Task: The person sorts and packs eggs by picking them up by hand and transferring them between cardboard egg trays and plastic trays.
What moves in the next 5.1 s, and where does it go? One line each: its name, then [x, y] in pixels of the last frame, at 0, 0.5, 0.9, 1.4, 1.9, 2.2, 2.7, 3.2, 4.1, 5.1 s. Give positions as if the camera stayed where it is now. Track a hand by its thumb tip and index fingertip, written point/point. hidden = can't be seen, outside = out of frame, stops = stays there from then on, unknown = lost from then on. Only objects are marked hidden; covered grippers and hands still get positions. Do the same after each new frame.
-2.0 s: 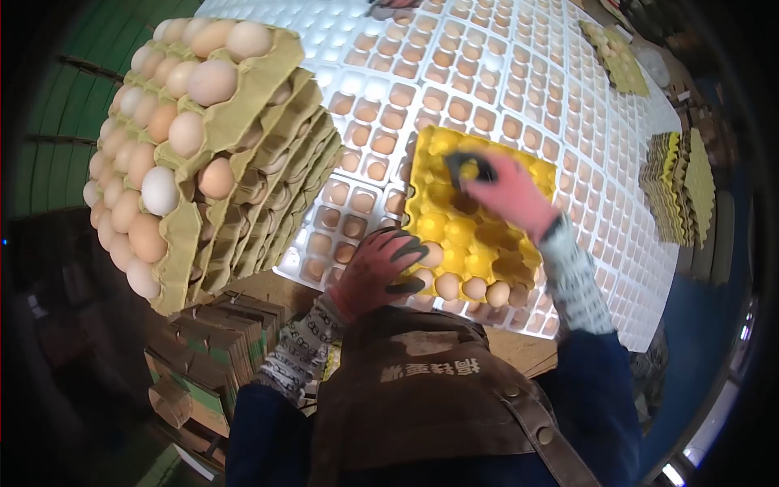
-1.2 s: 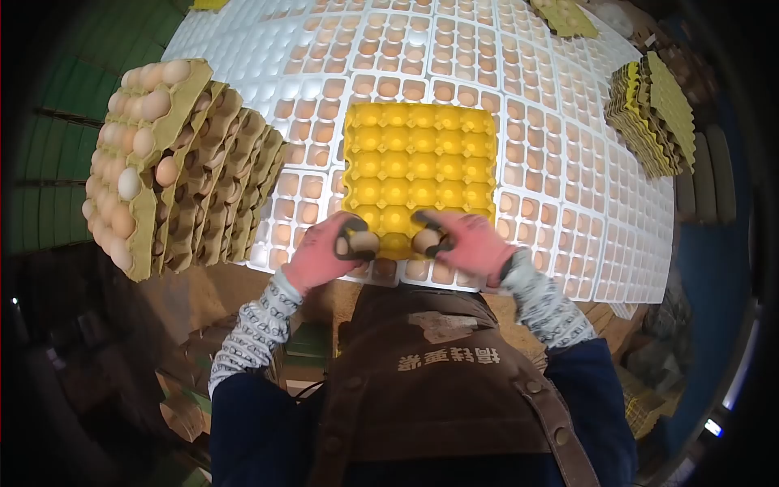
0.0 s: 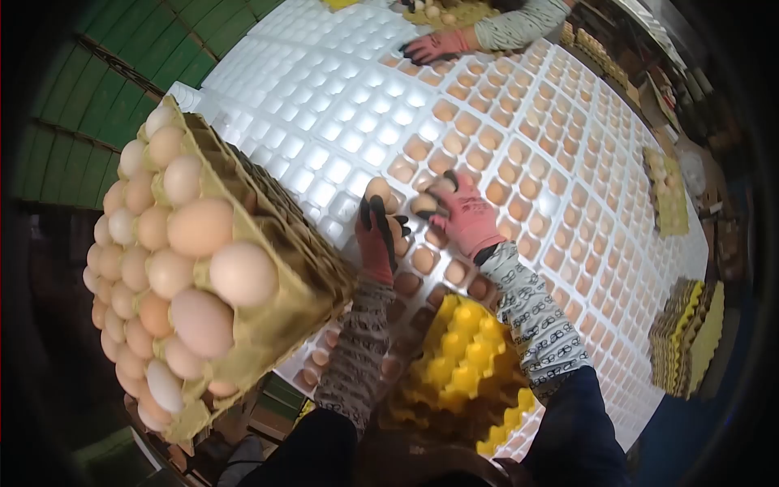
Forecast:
yellow plastic egg tray: [463, 371] [463, 371] [463, 371] [491, 383] [729, 342] [711, 334] [706, 341] stops
cardboard tray of small eggs: hidden hidden hidden hidden [497, 386] [464, 367] [486, 384] [560, 383] [564, 403] [564, 403]
stack of filled cardboard egg trays: [237, 274] [237, 274] [237, 274] [237, 274] [237, 274] [237, 274] [237, 274] [237, 274] [253, 282] [415, 384]
olive cardboard egg tray: [177, 268] [177, 268] [177, 268] [177, 268] [177, 268] [177, 268] [177, 268] [177, 268] [247, 272] [426, 388]
handful of brown eggs: [428, 198] [409, 137] hidden hidden hidden hidden hidden hidden hidden hidden
left hand: [375, 209]/[373, 198] [342, 200]/[316, 188] [426, 230]/[417, 201] [443, 402]/[445, 373] [435, 389]/[435, 367] [408, 371]/[397, 348] [431, 372]/[418, 346] [546, 387]/[542, 352] [173, 204]/[177, 199] [327, 326]/[343, 316]
right hand: [433, 216]/[434, 187] [394, 109]/[391, 106] [494, 179]/[502, 143] [526, 449]/[548, 430] [713, 396]/[717, 391] [712, 356]/[723, 352] [515, 404]/[530, 385] [583, 397]/[589, 386] [306, 330]/[326, 311] [445, 389]/[450, 370]

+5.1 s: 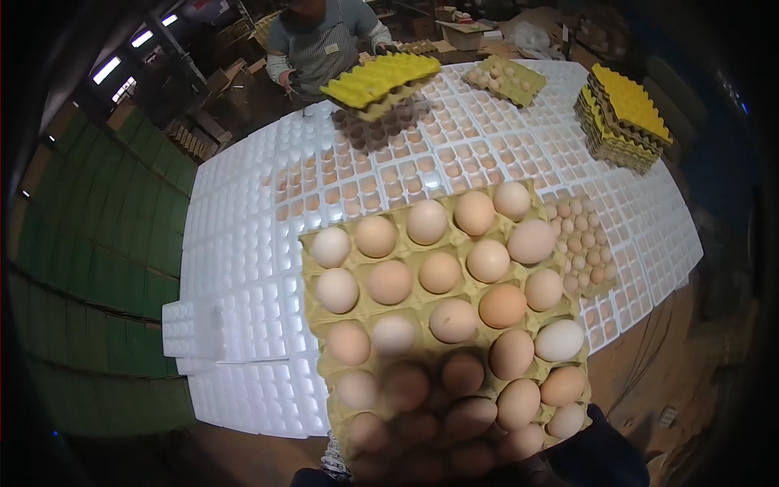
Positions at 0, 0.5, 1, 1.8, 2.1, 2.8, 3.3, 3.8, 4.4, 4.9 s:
stack of filled cardboard egg trays: [448, 341] [465, 315] stops
olive cardboard egg tray: [448, 331] [476, 308] stops
handful of pale and brown eggs: hidden hidden [391, 210] [414, 213] [318, 189] [296, 259] [259, 343] [293, 325] hidden hidden
handful of brown eggs: hidden hidden hidden [488, 202] [504, 193] [428, 209] [261, 329] [314, 326] hidden hidden
handful of pale and brown eggs: hidden hidden hidden hidden hidden hidden hidden hidden [344, 319] [379, 311]
left hand: [368, 358]/[376, 349] [358, 242]/[359, 194] [387, 223]/[378, 185] [430, 231]/[416, 195] [309, 181]/[321, 162] [246, 243]/[305, 235] [239, 333]/[268, 335] [288, 324]/[286, 310] [298, 294]/[293, 275] [382, 332]/[394, 278]
right hand: [468, 325]/[463, 314] [536, 214]/[516, 171] [549, 139]/[534, 127] [500, 227]/[471, 177] [526, 189]/[497, 171] [463, 246]/[425, 208] [251, 329]/[272, 311] [316, 331]/[308, 314] [253, 415]/[241, 380] [513, 285]/[515, 230]

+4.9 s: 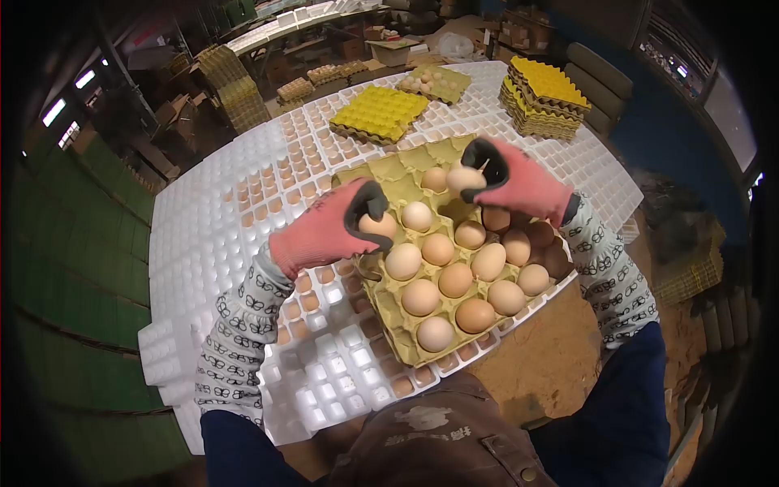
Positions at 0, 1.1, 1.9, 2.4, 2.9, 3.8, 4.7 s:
handful of pale and brown eggs: [377, 225] [262, 287] [293, 353] hidden hidden hidden hidden
handful of brown eggs: [465, 180] [457, 262] [324, 307] hidden hidden hidden hidden
handful of brown eggs: hidden hidden hidden [390, 298] [398, 243] [454, 252] [285, 394]
handful of brown eggs: hidden hidden hidden hidden [493, 259] [539, 232] [363, 406]
left hand: [383, 244]/[384, 201] [222, 269]/[279, 265] [298, 357]/[287, 339] [314, 344]/[305, 322] [384, 229]/[394, 214] [458, 295]/[453, 245] [262, 381]/[291, 381]
right hand: [473, 188]/[464, 156] [486, 270]/[447, 243] [315, 305]/[322, 295] [366, 408]/[330, 365] [507, 268]/[484, 228] [548, 252]/[529, 204] [361, 391]/[360, 383]

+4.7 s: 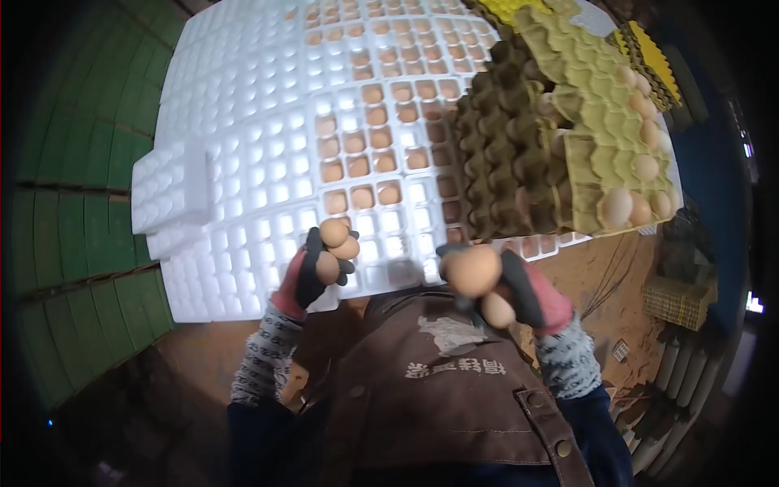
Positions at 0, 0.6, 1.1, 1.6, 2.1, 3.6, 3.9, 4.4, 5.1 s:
handful of brown eggs: [336, 248] [363, 247] hidden hidden hidden hidden hidden hidden hidden
handful of brown eggs: [480, 280] [453, 216] hidden hidden hidden hidden hidden hidden hidden
handful of pale and brown eggs: hidden hidden [627, 208] [687, 161] [691, 128] [345, 280] hidden hidden hidden
handful of brown eggs: hidden hidden [690, 200] [697, 206] [706, 180] [426, 247] hidden hidden hidden
handful of brown eggs: hidden hidden hidden hidden hidden hidden hidden [644, 89] [625, 57]
left hand: [311, 225]/[347, 231] [367, 268]/[365, 240] [385, 234]/[382, 208] [676, 183]/[663, 139] [686, 156]/[671, 112] [352, 291]/[344, 264] [437, 286]/[449, 263] [409, 269]/[403, 246] [642, 60]/[629, 51]
right hand: [495, 258]/[473, 249] [450, 185]/[452, 182] [503, 310]/[494, 256] [703, 210]/[700, 176] [706, 189]/[698, 155] [428, 251]/[423, 227] [476, 295]/[461, 259] [679, 156]/[678, 111] [669, 88]/[660, 70]

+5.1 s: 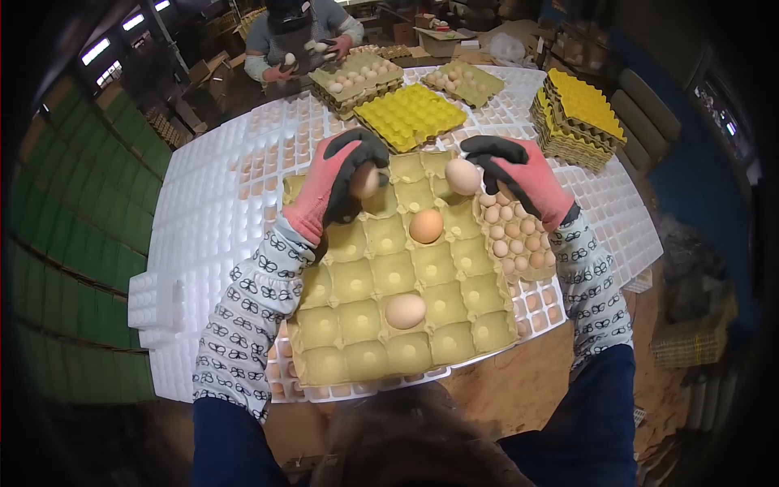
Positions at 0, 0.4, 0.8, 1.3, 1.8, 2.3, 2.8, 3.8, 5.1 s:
olive cardboard egg tray: [396, 268] [396, 268] [396, 268] [396, 268] [396, 268] [396, 268] [393, 238] [393, 100] [399, 117]
handful of brown eggs: [364, 180] [373, 193] [221, 267] [231, 250] hidden hidden hidden hidden hidden
handful of pale eggs: [465, 177] [461, 211] [240, 228] [265, 242] hidden hidden hidden hidden hidden
light brown egg: [405, 310] [405, 310] [405, 310] [405, 310] [405, 310] [408, 312] [506, 160] hidden hidden
left hand: [390, 168]/[393, 159] [365, 190]/[386, 157] [213, 252]/[227, 255] [229, 238]/[228, 229] [247, 244]/[247, 232] [279, 331]/[278, 272] [277, 311]/[267, 261] [324, 85]/[318, 71] [267, 214]/[273, 173]
right hand: [485, 161]/[468, 144] [482, 234]/[452, 183] [252, 227]/[261, 199] [262, 245]/[277, 249] [206, 191]/[222, 180] [426, 341]/[405, 280] [505, 175]/[505, 161] [458, 116]/[458, 102] [384, 163]/[361, 143]

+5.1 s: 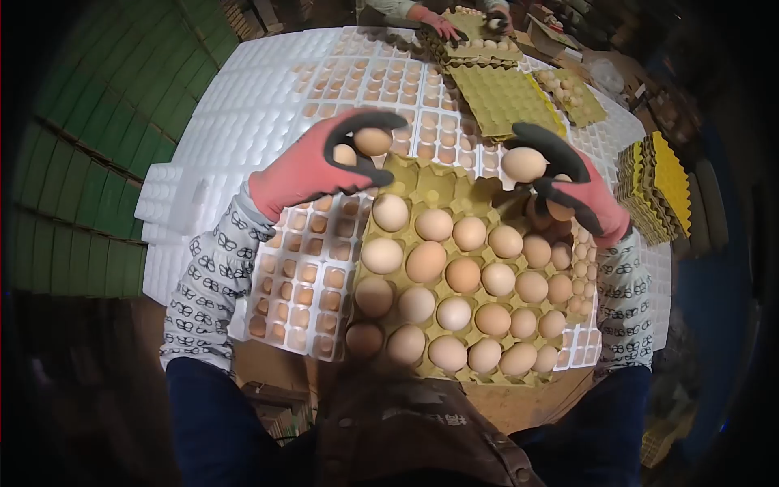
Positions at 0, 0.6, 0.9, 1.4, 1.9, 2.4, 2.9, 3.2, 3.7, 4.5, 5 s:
handful of brown eggs: [363, 146] [205, 241] [222, 259] [213, 254] hidden hidden hidden hidden hidden hidden hidden
handful of brown eggs: [536, 177] [248, 224] [243, 254] [220, 241] hidden hidden hidden hidden hidden hidden hidden
pale egg: hidden hidden hidden hidden [312, 280] [602, 207] [576, 138] hidden hidden hidden hidden
handful of brown eggs: hidden hidden hidden hidden hidden hidden hidden hidden [393, 258] [388, 189] [272, 198]
handful of brown eggs: hidden hidden hidden hidden hidden hidden hidden hidden hidden [569, 190] [494, 197]
left hand: [381, 177]/[398, 122] [187, 226]/[215, 233] [214, 259]/[222, 248] [210, 262]/[209, 244] [221, 253]/[225, 241] [401, 240]/[427, 205] [390, 221]/[374, 179] [359, 235]/[334, 193] [394, 272]/[389, 229] [408, 199]/[416, 154] [240, 162]/[293, 176]
right hand: [547, 187]/[517, 139] [249, 229]/[259, 208] [245, 258]/[244, 239] [219, 253]/[222, 230] [296, 312]/[359, 255] [604, 213]/[598, 207] [565, 143]/[569, 139] [571, 126]/[570, 125] [577, 198]/[571, 155] [579, 227]/[560, 183] [515, 187]/[491, 175]

